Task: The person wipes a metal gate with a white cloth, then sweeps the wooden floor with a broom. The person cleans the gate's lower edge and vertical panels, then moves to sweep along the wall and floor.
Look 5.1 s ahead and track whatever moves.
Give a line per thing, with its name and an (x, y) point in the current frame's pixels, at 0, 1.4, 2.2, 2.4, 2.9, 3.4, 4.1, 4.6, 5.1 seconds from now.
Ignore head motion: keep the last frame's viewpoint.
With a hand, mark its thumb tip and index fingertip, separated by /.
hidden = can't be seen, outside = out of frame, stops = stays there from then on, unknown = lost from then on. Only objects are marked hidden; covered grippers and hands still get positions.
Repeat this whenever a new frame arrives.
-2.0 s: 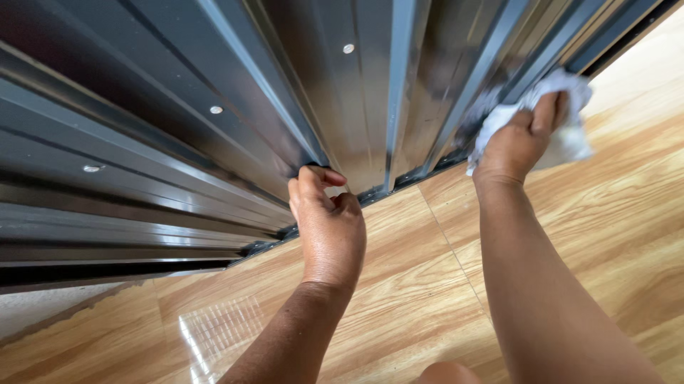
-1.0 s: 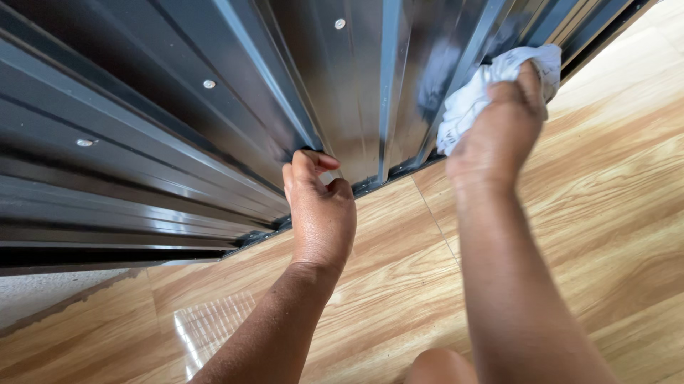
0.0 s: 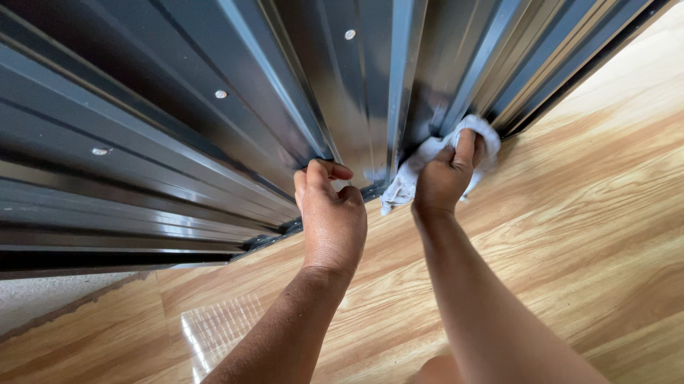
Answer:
white cloth: (440, 158) (431, 190) (426, 197) (414, 200) (397, 205) (343, 224) (240, 290) (228, 293) (208, 326)
dark gray corrugated metal gate: (294, 101) (294, 101) (294, 101) (294, 101) (294, 101) (294, 101) (294, 101) (346, 30) outside
left hand: (343, 195)/(346, 177) (330, 213)/(336, 193) (292, 277)/(301, 259) (279, 289)/(287, 271) (262, 307)/(267, 291) (207, 314)/(200, 296) (108, 254)/(35, 231) (114, 241)/(33, 228) (156, 310)/(87, 280)
right hand: (449, 143)/(459, 118) (417, 177)/(432, 164) (403, 200)/(403, 178) (380, 197)/(393, 180) (354, 210)/(368, 190) (310, 232)/(321, 215) (256, 258)/(238, 252) (237, 258)/(231, 237) (179, 294)/(174, 253)

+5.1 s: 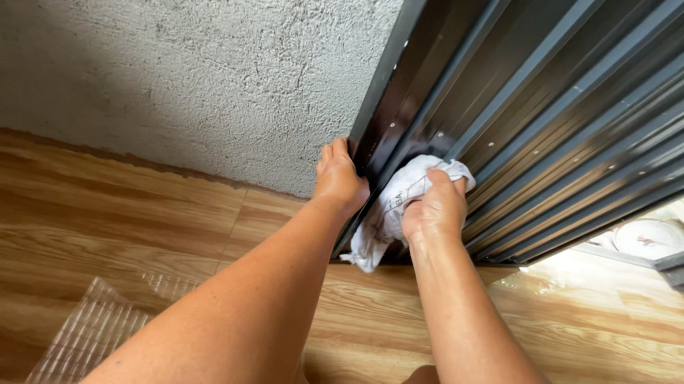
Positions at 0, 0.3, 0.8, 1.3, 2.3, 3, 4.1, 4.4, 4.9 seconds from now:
white cloth: (400, 201) (403, 218) (414, 255) (420, 265) (510, 378) hidden outside outside outside
dark gray corrugated metal gate: (513, 117) (540, 131) (543, 152) (558, 164) (592, 229) outside outside outside outside
left hand: (360, 180)/(345, 141) (360, 197)/(346, 161) (367, 223)/(349, 186) (378, 239)/(355, 196) outside/(440, 351) outside outside outside outside
right hand: (430, 168)/(440, 152) (432, 186)/(439, 174) (443, 212)/(450, 202) (454, 223)/(464, 211) (554, 318)/(557, 305) outside outside outside outside

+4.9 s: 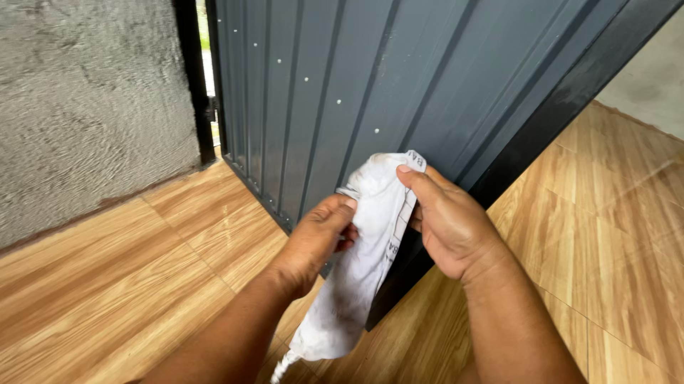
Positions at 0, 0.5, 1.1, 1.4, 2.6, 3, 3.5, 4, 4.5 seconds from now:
white cloth: (366, 245) (359, 195) (366, 138) (378, 124) (373, 157) (401, 91) (377, 173) (448, 94) (386, 230)
dark gray corrugated metal gate: (395, 123) (395, 123) (395, 123) (395, 123) (391, 115) (383, 118) (383, 117) (379, 105) (388, 117)
left hand: (352, 202)/(361, 215) (330, 157)/(357, 177) (388, 139)/(370, 129) (418, 139)/(402, 116) (406, 158)/(380, 147) (448, 91)/(413, 74) (414, 170)/(387, 158) (540, 101)/(520, 59) (423, 232)/(404, 222)
right hand: (407, 170)/(385, 170) (372, 157)/(355, 139) (485, 147)/(472, 121) (604, 79)/outside (601, 33)/(672, 10) (600, 37)/(658, 6) (605, 31)/(659, 5) (644, 44)/(680, 5) (647, 36)/(656, 6)

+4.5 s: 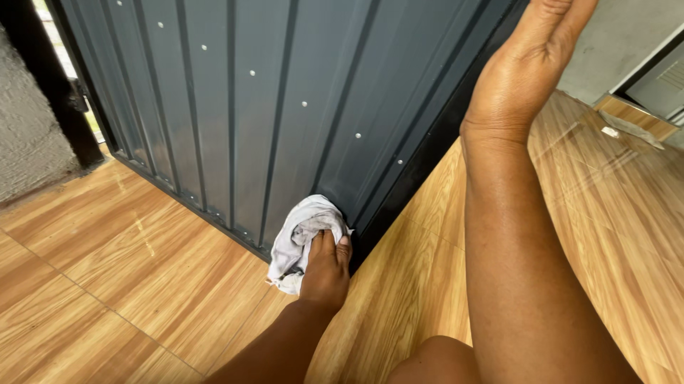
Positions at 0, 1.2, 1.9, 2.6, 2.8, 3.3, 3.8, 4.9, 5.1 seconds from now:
white cloth: (307, 237) (351, 175) (257, 98) (276, 49) (277, 54) (261, 11) outside outside outside
dark gray corrugated metal gate: (294, 101) (283, 105) (304, 71) (304, 80) (299, 78) (281, 45) outside outside outside
left hand: (347, 235)/(329, 223) (396, 197)/(394, 173) (312, 97)/(297, 71) (323, 48)/(300, 22) (322, 57)/(302, 32) (303, 19)/outside outside outside outside
right hand: outside (559, 6)/outside (466, 71)/(470, 78) (463, 74)/(467, 81) (467, 69)/(477, 73) (474, 77)/(484, 82) (463, 39)/(459, 64) unknown

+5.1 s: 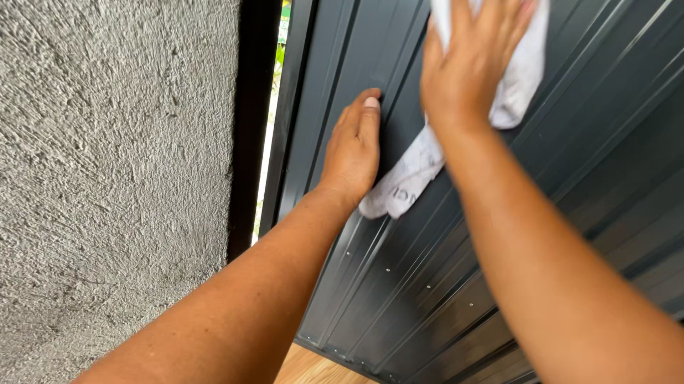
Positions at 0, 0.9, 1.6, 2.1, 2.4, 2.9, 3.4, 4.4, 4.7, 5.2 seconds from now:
white cloth: (470, 96) hidden (341, 97) (327, 190) (408, 124) (388, 210) (423, 192) (284, 340) (302, 273) (366, 336)
left hand: (366, 101)/(373, 94) (331, 128)/(344, 123) (278, 161)/(285, 151) (266, 184)/(276, 177) (285, 188)/(295, 182) (314, 202)/(320, 196) (357, 187)/(354, 177) (263, 295)/(260, 272) (259, 313)/(258, 294) (312, 275)/(314, 253)

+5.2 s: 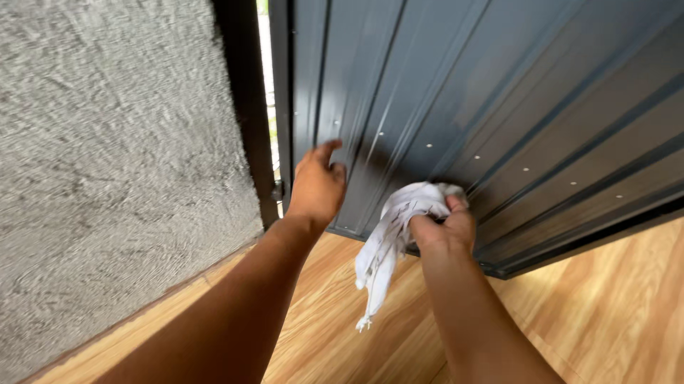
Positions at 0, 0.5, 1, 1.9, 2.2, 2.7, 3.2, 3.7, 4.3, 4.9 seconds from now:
white cloth: (401, 229) (428, 184) (425, 212) (474, 241) (419, 215) (350, 112) (364, 61) (350, 132) (333, 156) (356, 218)
dark gray corrugated metal gate: (470, 128) (470, 127) (450, 110) (409, 81) (396, 71) outside outside stops
left hand: (335, 164)/(336, 139) (400, 114)/(368, 69) (379, 115)/(361, 79) (399, 160)/(396, 116) (354, 152)/(357, 103) (302, 80)/(309, 34) (303, 58)/(301, 10) (308, 82)/(306, 20) (309, 87)/(310, 84) (318, 186)/(311, 161)
right hand: (445, 195)/(444, 183) (465, 149)/(460, 140) (449, 188)/(441, 183) (497, 224)/(482, 211) (449, 193)/(435, 179) (385, 70)/(372, 69) (364, 9)/(370, 1) (329, 105)/(330, 105) (310, 144)/(309, 147) (364, 196)/(368, 188)

